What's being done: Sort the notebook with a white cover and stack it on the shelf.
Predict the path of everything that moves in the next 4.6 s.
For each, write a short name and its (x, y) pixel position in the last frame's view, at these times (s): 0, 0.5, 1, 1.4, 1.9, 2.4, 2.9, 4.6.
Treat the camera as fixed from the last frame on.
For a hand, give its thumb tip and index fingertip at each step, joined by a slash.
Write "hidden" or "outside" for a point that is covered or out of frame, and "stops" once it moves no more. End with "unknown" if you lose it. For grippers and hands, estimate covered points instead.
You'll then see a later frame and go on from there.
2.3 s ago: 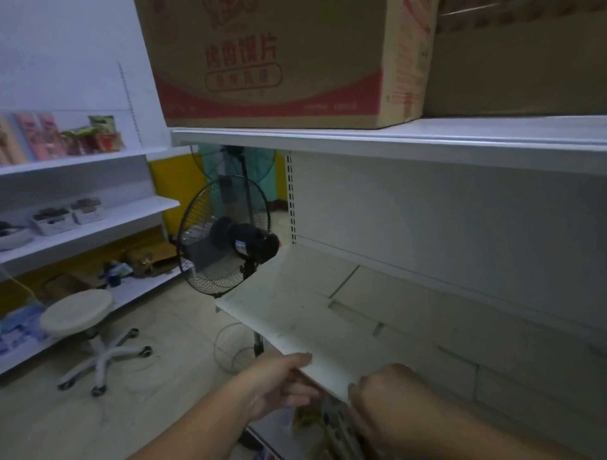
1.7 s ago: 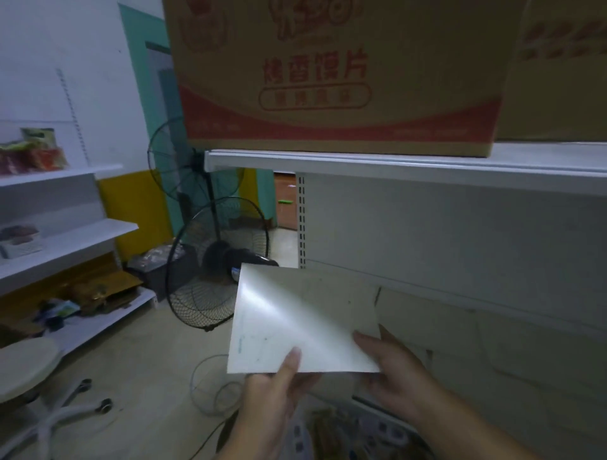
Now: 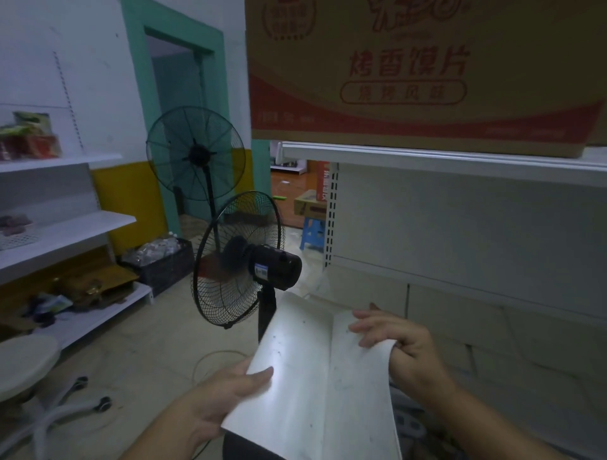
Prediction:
white notebook: (313, 384) (304, 357) (312, 336) (303, 342) (289, 353) (285, 356) hidden hidden
white notebook: (365, 292) (365, 292) (365, 292) (360, 300) (339, 281) (383, 321) (475, 421) outside
right hand: (370, 336)/(356, 337) (357, 332)/(336, 312) (349, 304)/(340, 279) (373, 329)/(369, 305) (381, 267)/(367, 262) (427, 276)/(402, 264) (551, 389)/(526, 365) outside

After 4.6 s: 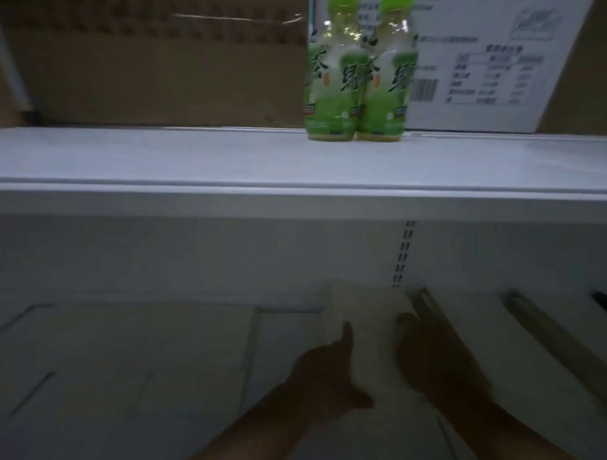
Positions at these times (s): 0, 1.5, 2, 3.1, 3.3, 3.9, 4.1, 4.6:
white notebook: (197, 359) outside outside hidden hidden hidden hidden hidden
white notebook: hidden (145, 373) (180, 364) outside outside outside outside outside
left hand: (375, 400)/(349, 315) outside/(130, 389) outside outside outside outside outside outside
right hand: (406, 344)/(400, 323) (168, 442)/(157, 423) (181, 391)/(237, 346) (105, 351)/(108, 355) (120, 334)/(153, 313) (50, 380)/(141, 316) (85, 361)/(155, 325) (16, 388)/(90, 351)

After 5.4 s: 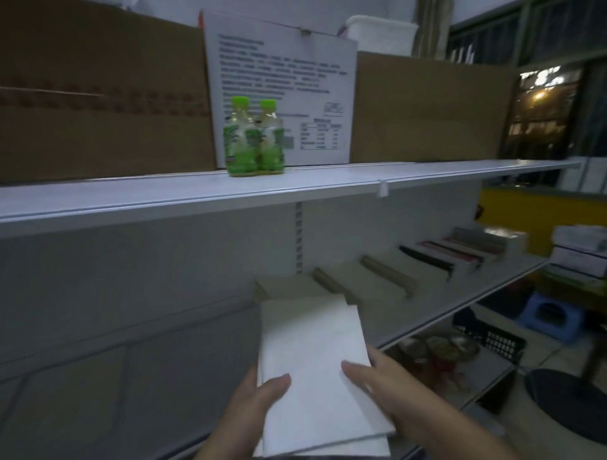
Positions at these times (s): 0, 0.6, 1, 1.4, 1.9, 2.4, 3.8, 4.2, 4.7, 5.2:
white notebook: (318, 375) (397, 316) (376, 271) (367, 276) (368, 277) (363, 279) hidden hidden hidden hidden
white notebook: (66, 403) (66, 403) (66, 403) (66, 403) (66, 403) (66, 403) (82, 409) (33, 408) outside outside
left hand: (305, 386)/(292, 355) (365, 308)/(363, 309) (375, 271)/(358, 270) (385, 304)/(352, 261) (376, 306)/(347, 269) (352, 272)/(330, 264) (40, 429)/(11, 422) outside outside outside
right hand: (340, 367)/(336, 349) (412, 313)/(404, 307) (388, 268)/(386, 265) (375, 279)/(368, 269) (362, 267)/(369, 268) (358, 272)/(357, 277) (101, 402)/(106, 398) (98, 388)/(100, 388) outside outside

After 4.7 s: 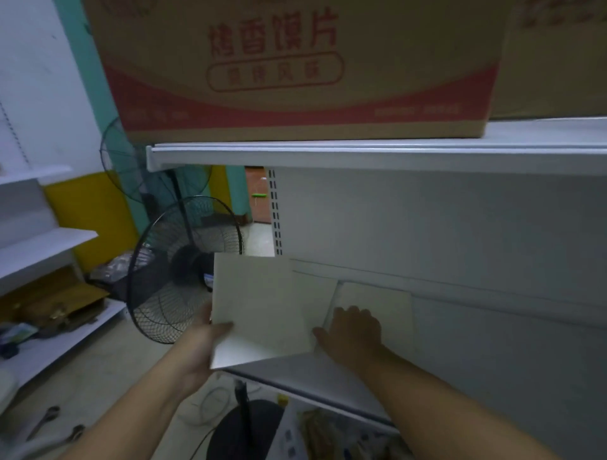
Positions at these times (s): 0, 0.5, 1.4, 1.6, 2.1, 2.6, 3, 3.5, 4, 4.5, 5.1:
white notebook: (258, 311) (254, 342) hidden hidden hidden hidden hidden hidden hidden hidden hidden
white notebook: (375, 318) (283, 329) (196, 347) hidden hidden hidden hidden hidden hidden hidden hidden
white notebook: (313, 299) (310, 299) (304, 300) (208, 334) (320, 360) outside outside outside outside hidden hidden
left hand: (233, 323)/(232, 297) (249, 322)/(244, 311) (148, 345)/(159, 330) (177, 334)/(182, 315) (288, 354)/(291, 330) outside outside outside outside outside outside
right hand: (316, 324)/(336, 313) (291, 313)/(292, 307) (245, 323)/(257, 305) (252, 292)/(252, 289) (337, 342)/(362, 312) outside outside outside outside outside outside

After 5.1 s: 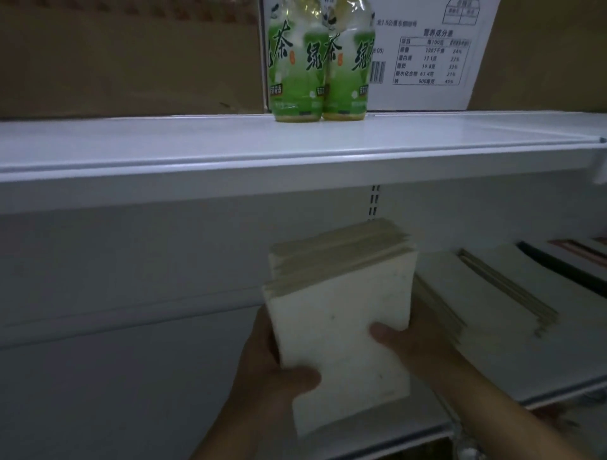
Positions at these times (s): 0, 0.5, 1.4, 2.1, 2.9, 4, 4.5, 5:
left hand: (319, 395)/(305, 313) (337, 350)/(294, 298) (326, 411)/(284, 314) (321, 307)/(319, 322) (326, 381)/(313, 384) unknown
right hand: (357, 324)/(367, 296) (390, 359)/(369, 314) (386, 374)/(355, 336) (363, 310)/(358, 322) (381, 391)/(368, 328) unknown

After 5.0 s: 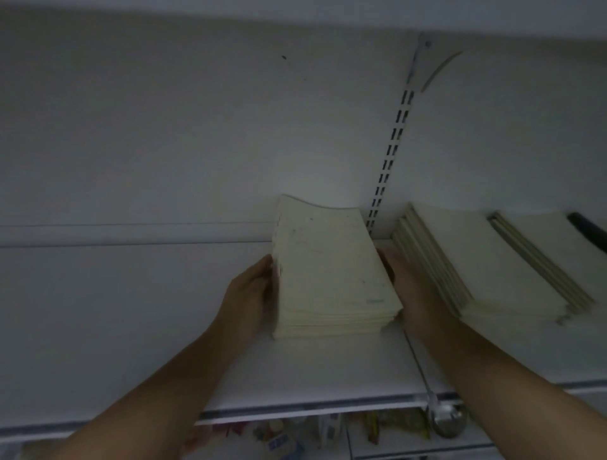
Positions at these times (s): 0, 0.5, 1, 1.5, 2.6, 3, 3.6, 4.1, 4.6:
stack of white notebooks: (474, 266) (474, 266) (474, 266) (491, 268) (575, 274) (588, 290) (580, 284) (486, 268) (465, 269)
left hand: (276, 273)/(289, 259) (299, 235)/(299, 243) (358, 188)/(329, 166) (480, 244)/(469, 262) (546, 302)/(532, 271) outside/(491, 233) (604, 277)/(463, 232) (481, 258)/(474, 256) (476, 338)/(426, 277)
right hand: (377, 246)/(357, 255) (356, 249)/(349, 250) (446, 225)/(439, 207) (487, 264)/(489, 237) (590, 269)/(569, 243) (577, 267)/(578, 248) (601, 300)/(598, 254) (489, 239)/(470, 264) (474, 236)/(456, 260)

